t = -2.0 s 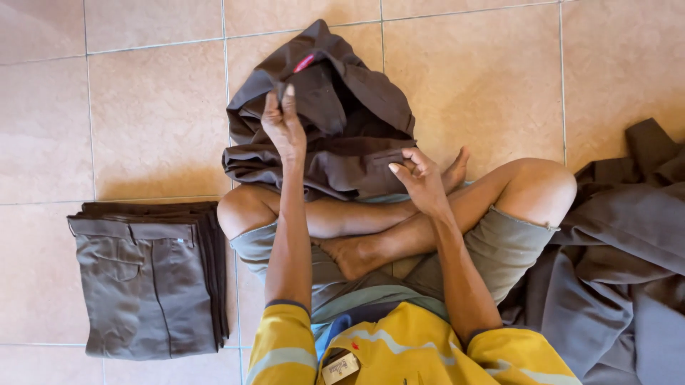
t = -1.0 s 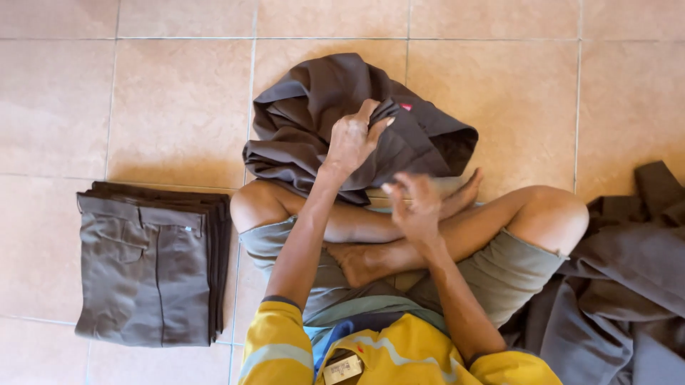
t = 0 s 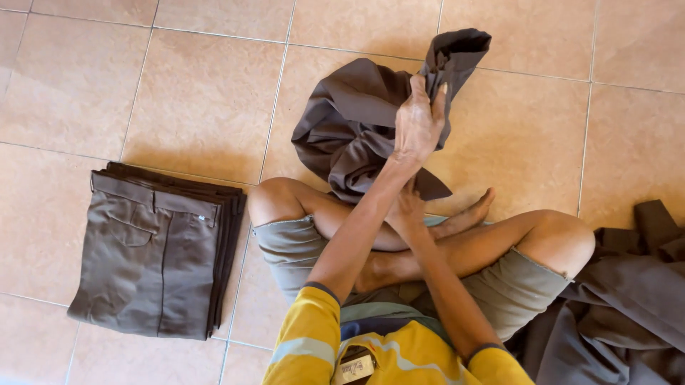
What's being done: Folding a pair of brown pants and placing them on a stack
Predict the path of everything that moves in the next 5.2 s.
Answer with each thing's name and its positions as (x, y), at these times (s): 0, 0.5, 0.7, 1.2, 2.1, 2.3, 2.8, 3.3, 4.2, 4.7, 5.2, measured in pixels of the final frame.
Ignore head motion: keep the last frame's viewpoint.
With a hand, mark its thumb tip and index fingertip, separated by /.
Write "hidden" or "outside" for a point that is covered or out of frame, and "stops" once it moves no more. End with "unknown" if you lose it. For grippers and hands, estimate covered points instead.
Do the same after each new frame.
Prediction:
brown pants: (369, 118) (399, 93) (424, 96) (414, 106) (412, 121) (414, 113) (418, 112) (420, 115) (388, 129) (403, 114) (376, 114)
left hand: (441, 93)/(425, 88) (277, 46)/(267, 49) (259, 114)/(245, 119) (251, 129)/(240, 133) (238, 136)/(229, 143) (238, 135)/(241, 142) (237, 138)/(240, 146) (273, 130)/(235, 129) (290, 98)/(297, 80) (278, 77)/(287, 65) (248, 158)/(251, 149)
right hand: (384, 203)/(407, 169) (541, 165)/(574, 125) (498, 154)/(513, 144) (449, 167)/(448, 161) (413, 163)/(414, 157) (440, 150)/(437, 141) (472, 137)/(467, 134) (448, 142)/(450, 147) (476, 140)/(473, 132) (541, 114)/(535, 99) (460, 180)/(458, 170)

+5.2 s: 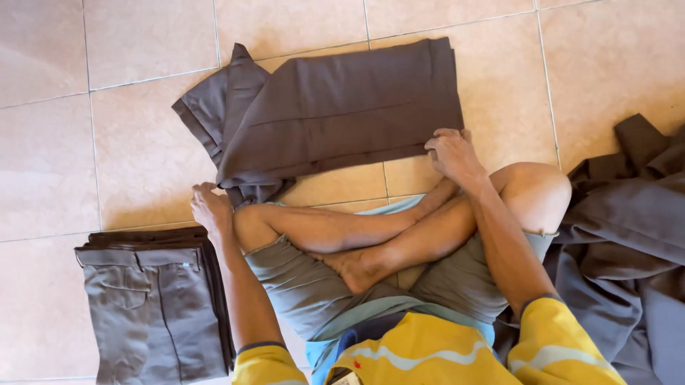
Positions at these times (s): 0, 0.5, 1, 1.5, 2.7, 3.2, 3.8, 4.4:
brown pants: (326, 112) (315, 114) (311, 121) (314, 117) (318, 122) stops
left hand: (215, 193)/(214, 184) (302, 173)/(293, 148) (299, 163)/(299, 162) (310, 169)/(304, 160) (319, 180)/(318, 174) (321, 179)/(321, 179) stops
right hand: (433, 153)/(428, 144) (433, 144)/(436, 129) (440, 129)/(448, 128) (448, 113)/(450, 114) (459, 123)/(468, 120) (466, 127)/(472, 126) (459, 124)/(470, 124) (463, 118)/(469, 115)

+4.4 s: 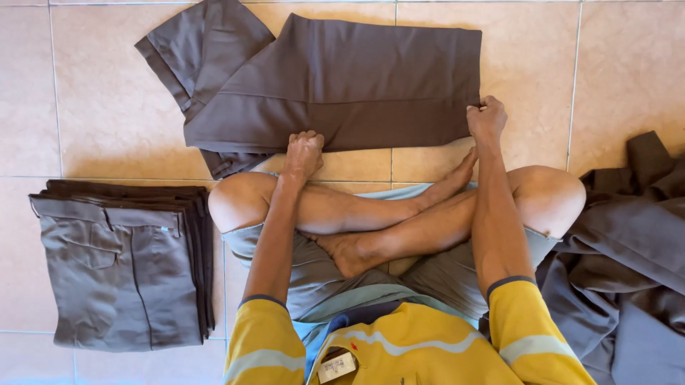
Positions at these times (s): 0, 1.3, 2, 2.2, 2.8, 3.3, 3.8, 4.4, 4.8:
brown pants: (319, 88) (321, 96) (292, 95) (325, 82) (342, 77) (340, 81) (337, 78) (307, 80) (314, 84)
left hand: (318, 151)/(319, 148) (392, 175)/(387, 146) (392, 176)/(391, 158) (399, 175)/(399, 157) (340, 145)/(337, 148) (264, 146)/(280, 154) (245, 138)/(234, 155) (317, 120)/(308, 118) (332, 131)/(321, 132)
right hand: (471, 107)/(477, 105) (452, 118)/(464, 109) (432, 110)/(442, 105) (483, 99)/(505, 90) (422, 121)/(438, 111) (421, 122)/(442, 104) (424, 116)/(430, 107) (450, 92)/(466, 92) (457, 104)/(476, 100)

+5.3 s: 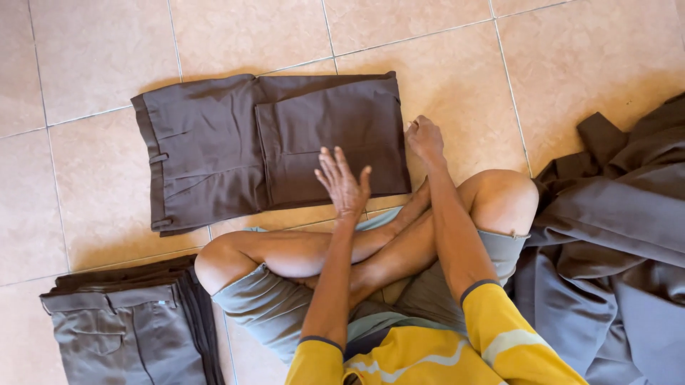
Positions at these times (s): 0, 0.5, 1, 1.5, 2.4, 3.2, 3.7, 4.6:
brown pants: (273, 148) (276, 148) (277, 148) (279, 149) (280, 148) (287, 143) (311, 144) (306, 146)
left hand: (366, 171)/(334, 150) (400, 193)/(364, 163) (398, 194)/(362, 165) (398, 194)/(360, 167) (397, 193)/(360, 165) (305, 185)/(293, 179) (355, 194)/(352, 183) (359, 213)/(363, 215)
right hand: (412, 126)/(413, 129) (407, 107)/(402, 102) (395, 94)/(401, 92) (401, 95)/(395, 85) (404, 89)/(418, 82) (416, 132)/(428, 124) (379, 93)/(384, 90) (372, 166)/(386, 164)

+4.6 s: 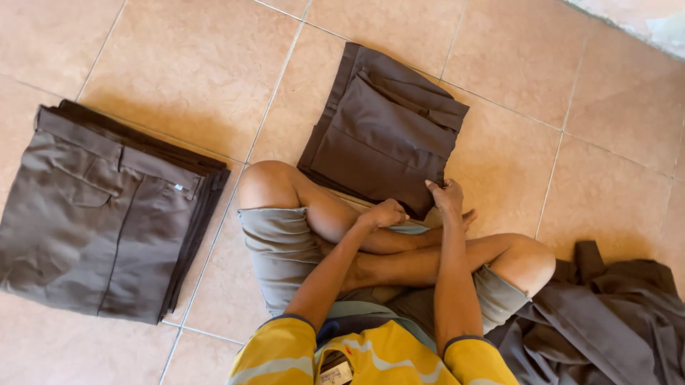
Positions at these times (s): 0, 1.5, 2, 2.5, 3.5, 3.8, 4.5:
brown pants: (383, 130) (391, 129) (391, 127) (398, 121) (401, 127) (400, 128) (399, 133)
left hand: (406, 214)/(404, 218) (420, 204)/(398, 162) (422, 202)/(400, 161) (411, 183)/(407, 153) (430, 203)/(409, 161) (427, 206)/(410, 163) (422, 213)/(407, 164)
right hand: (427, 180)/(436, 185) (456, 117)/(460, 110) (455, 95)/(454, 93) (380, 72)/(377, 68) (498, 115)/(517, 111) (459, 149)/(470, 141) (469, 128)/(465, 126)

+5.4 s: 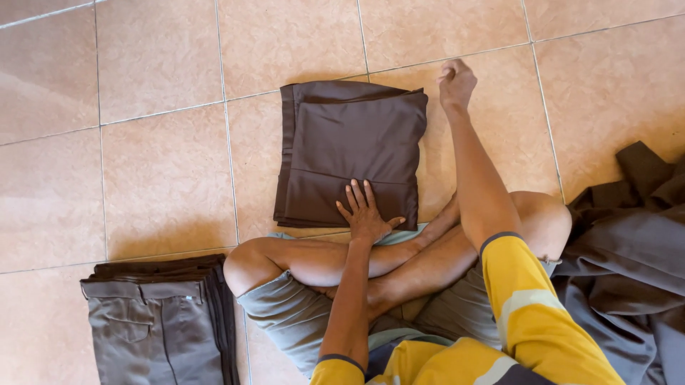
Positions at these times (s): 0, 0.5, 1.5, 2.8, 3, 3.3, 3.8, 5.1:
brown pants: (349, 155) (347, 153) (346, 149) (342, 139) (354, 135) (356, 131) (365, 123) (362, 127)
left hand: (402, 218)/(362, 182) (398, 218)/(366, 179) (297, 167)/(285, 162) (320, 195)/(299, 186) (334, 206)/(328, 201) (309, 194)/(300, 198) (331, 194)/(327, 191) (292, 185)/(291, 181)
right hand: (447, 78)/(442, 66) (433, 130)/(455, 125) (402, 150)/(421, 143) (374, 182)/(387, 189) (397, 169)/(405, 166) (392, 180)/(413, 171) (386, 176)/(408, 160) (409, 212)/(408, 181)

